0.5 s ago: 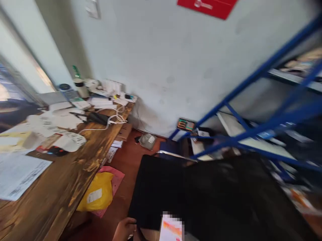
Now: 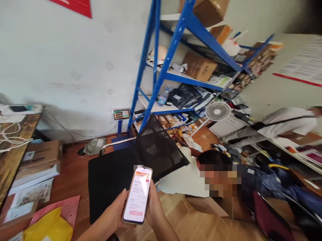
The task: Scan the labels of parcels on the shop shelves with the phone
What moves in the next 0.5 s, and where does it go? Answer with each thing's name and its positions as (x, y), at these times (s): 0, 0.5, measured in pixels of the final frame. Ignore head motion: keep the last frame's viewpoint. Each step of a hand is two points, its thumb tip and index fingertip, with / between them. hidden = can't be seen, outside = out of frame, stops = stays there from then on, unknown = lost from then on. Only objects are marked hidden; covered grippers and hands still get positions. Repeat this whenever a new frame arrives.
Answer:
smartphone: (138, 195) outside
right hand: (150, 178)/(139, 183) (270, 229)/(243, 218)

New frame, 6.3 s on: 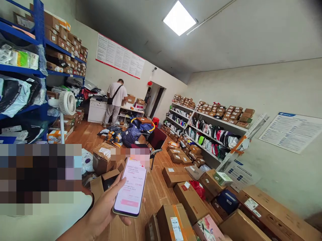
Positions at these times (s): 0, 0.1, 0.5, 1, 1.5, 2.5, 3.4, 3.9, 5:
smartphone: (131, 187) (131, 188) (135, 188) (136, 189) (137, 194) (135, 215) (138, 210) (138, 206) (139, 201)
left hand: (130, 179)/(129, 171) (129, 178)/(133, 173) (131, 184)/(130, 175) (129, 209)/(131, 178) (127, 209)/(129, 181) (125, 221)/(130, 196) (129, 216)/(136, 191) (129, 212)/(135, 187) (132, 205)/(139, 182)

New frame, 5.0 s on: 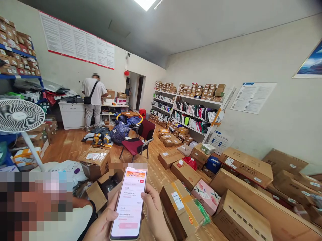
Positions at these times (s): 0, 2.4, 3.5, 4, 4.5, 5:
smartphone: (130, 202) hidden (171, 117) (169, 112) (168, 110) (170, 109)
right hand: (141, 193)/(134, 190) (172, 116)/(174, 113) (172, 113)/(172, 114) (170, 112)/(169, 111) (169, 110)/(168, 109) (171, 109)/(171, 108)

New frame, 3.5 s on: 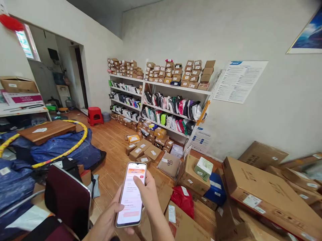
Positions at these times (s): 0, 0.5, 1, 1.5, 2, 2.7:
smartphone: (132, 193) (127, 140) (126, 128) (134, 116) (138, 112) (135, 108)
left hand: (126, 203)/(122, 183) (122, 145)/(122, 138) (124, 130)/(122, 128) (132, 115)/(131, 116) (137, 112)/(135, 113) (133, 107)/(132, 109)
right hand: (134, 175)/(135, 171) (129, 143)/(128, 136) (127, 130)/(126, 125) (136, 117)/(134, 114) (139, 111)/(138, 112) (137, 104)/(135, 107)

